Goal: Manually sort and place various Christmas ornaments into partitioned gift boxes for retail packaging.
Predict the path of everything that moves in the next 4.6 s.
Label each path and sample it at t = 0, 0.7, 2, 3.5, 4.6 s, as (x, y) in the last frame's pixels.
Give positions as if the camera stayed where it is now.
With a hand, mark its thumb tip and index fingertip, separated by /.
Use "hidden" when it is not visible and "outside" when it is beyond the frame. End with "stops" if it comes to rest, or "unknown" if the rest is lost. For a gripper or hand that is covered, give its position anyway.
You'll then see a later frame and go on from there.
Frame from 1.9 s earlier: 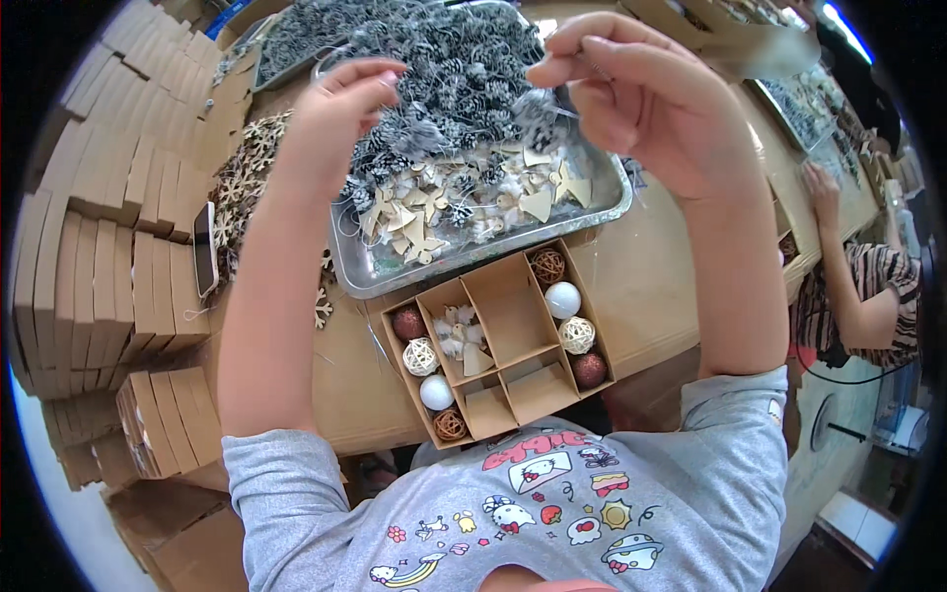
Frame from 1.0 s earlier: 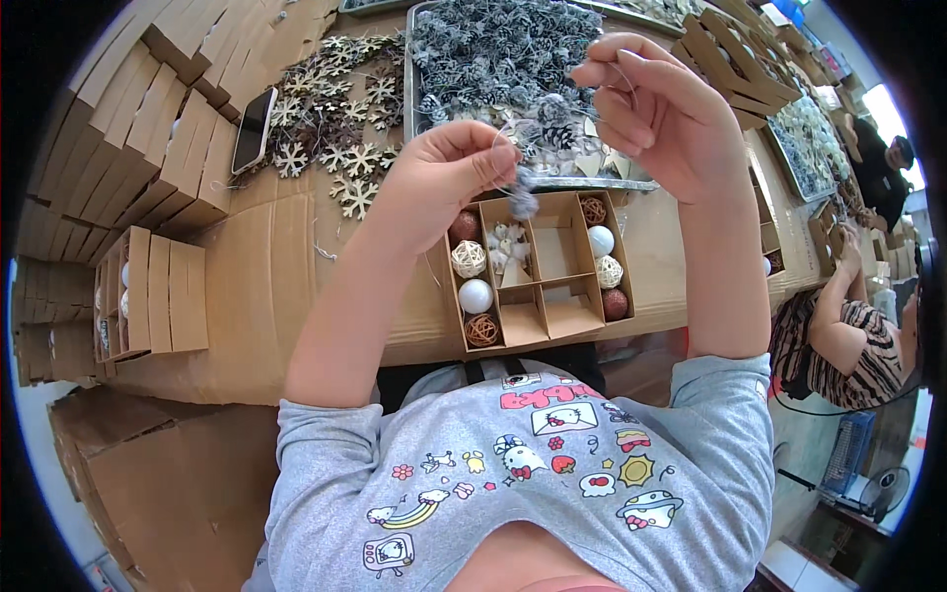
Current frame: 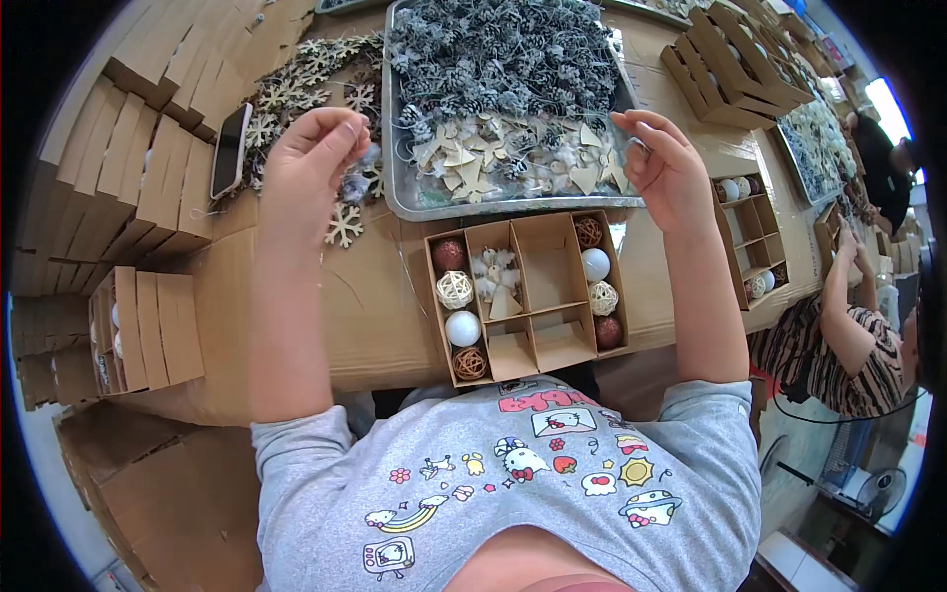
bunch of frosted pinecones on strings: (357, 178) (343, 243) (433, 146) (417, 186) (559, 242)
left hand: (340, 123)/(350, 122) (322, 230)/(321, 210) (430, 143)/(434, 126) (394, 173)/(397, 156) (545, 223)/(522, 144)
right hand: (644, 126)/(626, 110) (569, 105)/(576, 96) (671, 105)/(668, 96) outside (556, 209)/(541, 170)

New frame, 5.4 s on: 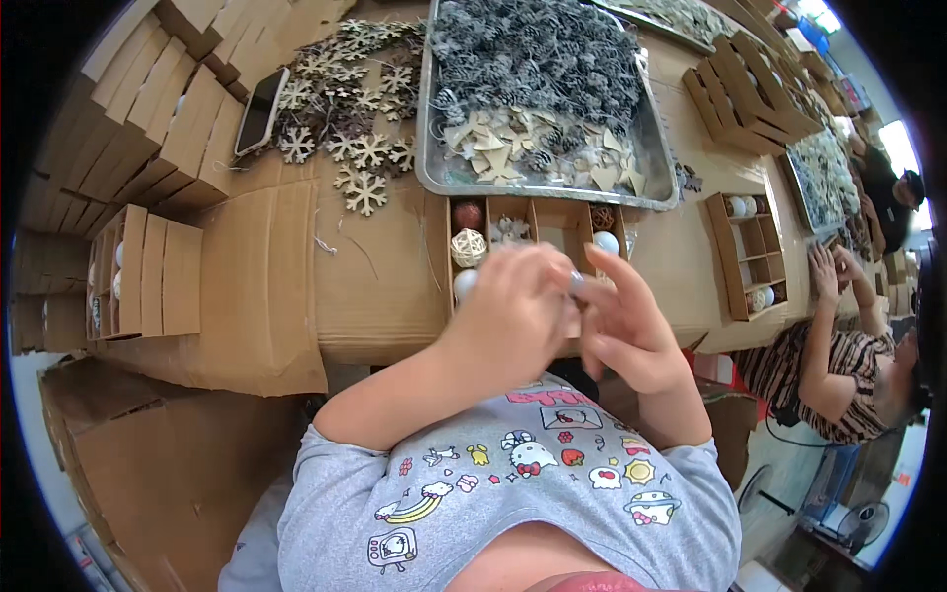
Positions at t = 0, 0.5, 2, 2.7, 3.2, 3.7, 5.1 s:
bunch of frosted pinecones on strings: (574, 290) hidden hidden (528, 307) stops
bunch of wooden snowflakes: hidden hidden hidden (419, 151) (375, 181) (326, 271) (374, 192)
left hand: (549, 310)/(547, 292) (539, 347)/(523, 307) (564, 360)/(552, 291) (394, 230)/(362, 181) (408, 202)/(381, 178) (336, 272)/(330, 259) (382, 201)/(365, 180)
right hand: (588, 342)/(576, 280) (534, 322)/(530, 300) (549, 259)/(550, 251) (399, 128)/(397, 125) (386, 121)/(380, 126) (344, 254)/(307, 245) (393, 178)/(384, 172)

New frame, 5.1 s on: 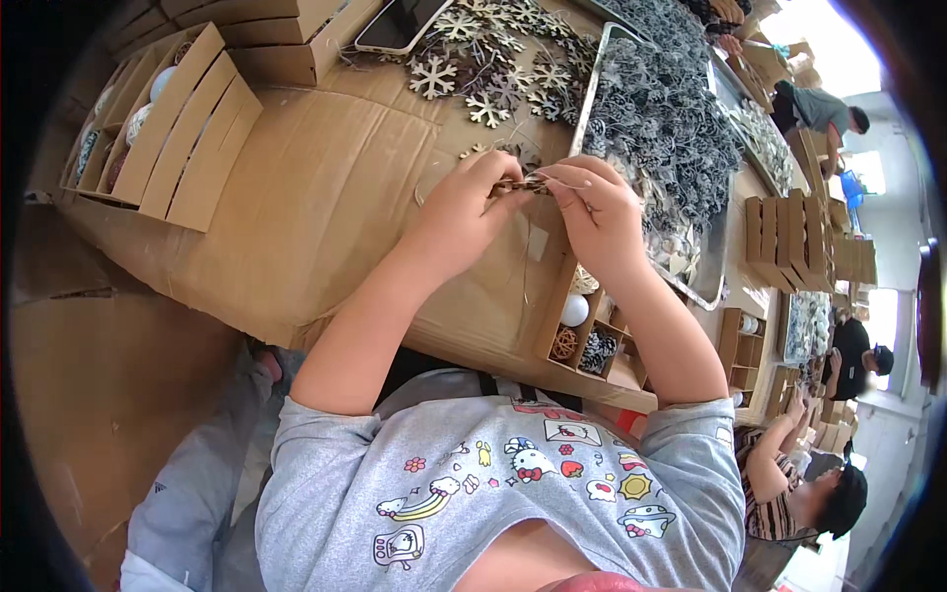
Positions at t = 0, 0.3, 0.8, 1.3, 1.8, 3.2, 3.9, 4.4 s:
bunch of wooden snowflakes: (521, 185) (535, 201) (521, 169) (500, 182) (473, 227) (529, 261) (524, 248) (512, 265)
left hand: (523, 198)/(514, 165) (518, 203)/(515, 186) (508, 171)/(505, 166) (491, 187)/(485, 172) (474, 223)/(463, 164) (529, 270)/(524, 259) (512, 274)/(514, 260) (500, 283)/(493, 270)
right hand: (553, 185)/(546, 173) (560, 194)/(553, 182) (548, 203)/(543, 187) (537, 208)/(533, 171) (560, 161)/(559, 146) (575, 249)/(572, 240) (552, 231)/(549, 221) (599, 218)/(579, 224)

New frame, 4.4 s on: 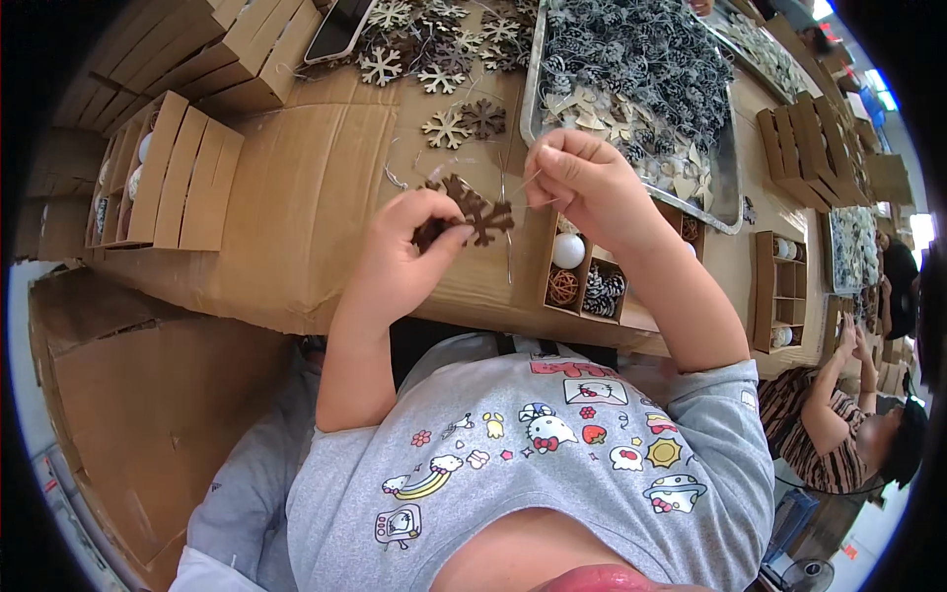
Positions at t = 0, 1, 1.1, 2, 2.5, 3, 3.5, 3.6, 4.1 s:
bunch of wooden snowflakes: (468, 213) (439, 221) (412, 223) (497, 196) (608, 281) (643, 293) (638, 300) (636, 306) (658, 354)
left hand: (465, 234)/(454, 223) (443, 226)/(428, 195) (412, 227)/(394, 191) (471, 190)/(498, 180) (605, 297)/(640, 201) (654, 307)/(666, 264) (649, 319)/(655, 280) (640, 334)/(646, 294) (666, 371)/(691, 342)
right hand: (543, 144)/(527, 156) (457, 114)/(457, 125) (468, 107)/(469, 111) (511, 169)/(521, 179) (646, 308)/(701, 245) (627, 336)/(655, 269) (650, 329)/(652, 319) (672, 338)/(672, 337) (645, 319)/(627, 301)

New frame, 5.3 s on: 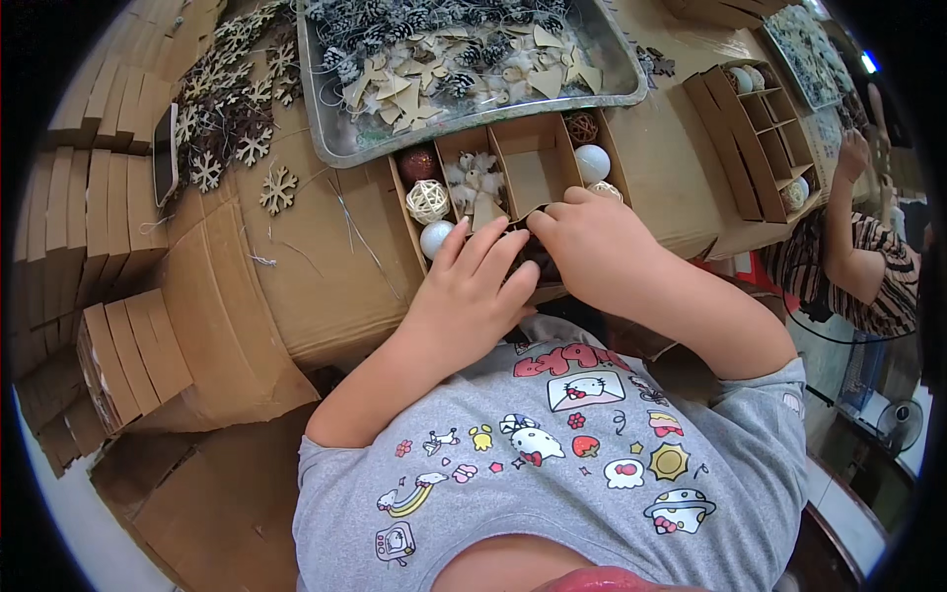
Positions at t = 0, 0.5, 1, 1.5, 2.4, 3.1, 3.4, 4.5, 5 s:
partitioned cardboard gift box with ornaments: (513, 200) (521, 190) (348, 258) (87, 369) (79, 382) stops
partitioned cardboard gift box with ornaments: (767, 136) (767, 136) (773, 140) (550, 236) (498, 220) stops
bunch of wooden snowflakes: (536, 258) (543, 233) (362, 338) hidden hidden hidden hidden hidden hidden
small cluster of frosted pinecones on strings: hidden hidden hidden hidden hidden outside (571, 13) outside outside
left hand: (521, 306)/(527, 274) (535, 286)/(543, 258) (350, 420)/(332, 405) (101, 428)/(95, 421) (275, 153)/(273, 120) (494, 28)/(499, 4) (467, 16)/(481, 5) outside (588, 20)/outside
right hand: (558, 255)/(553, 238) (556, 277)/(561, 250) (776, 139)/(778, 123) (582, 269)/(564, 261) (476, 6)/outside outside outside outside outside

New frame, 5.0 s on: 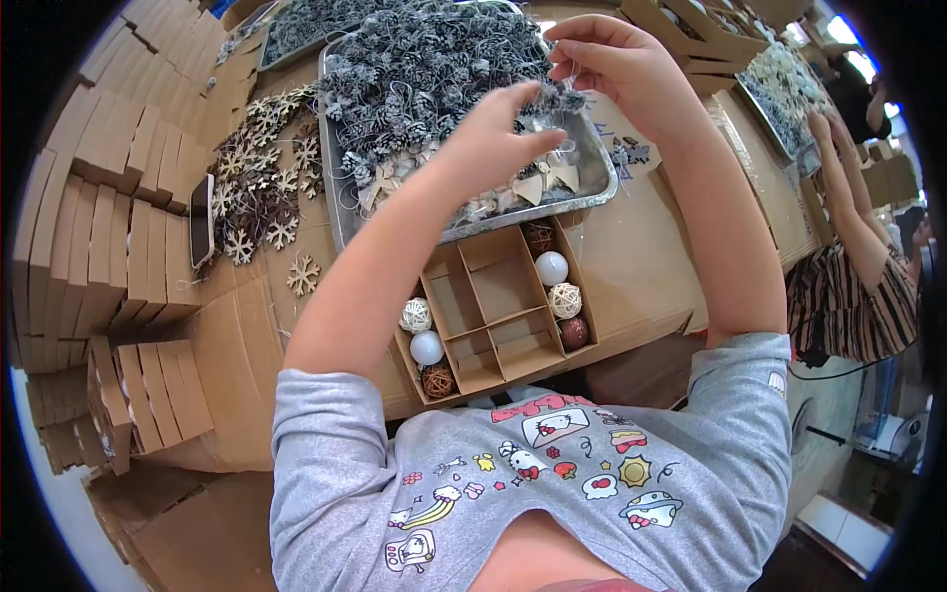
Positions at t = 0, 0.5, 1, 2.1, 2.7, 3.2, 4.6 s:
small cluster of frosted pinecones on strings: (558, 101) (539, 148) (542, 139) (557, 155) (618, 167) (633, 206) (635, 160)
left hand: (558, 131)/(537, 94) (542, 154)/(545, 151) (499, 165)/(512, 162) (500, 162)/(493, 133) (470, 181)/(478, 141) (459, 181)/(470, 159) (571, 154)/(583, 124)
right hand: (576, 43)/(553, 35) (555, 92)/(538, 78) (577, 89)/(555, 76) (556, 132)/(548, 121) (613, 134)/(615, 133) (670, 160)/(665, 154) (672, 132)/(664, 130)

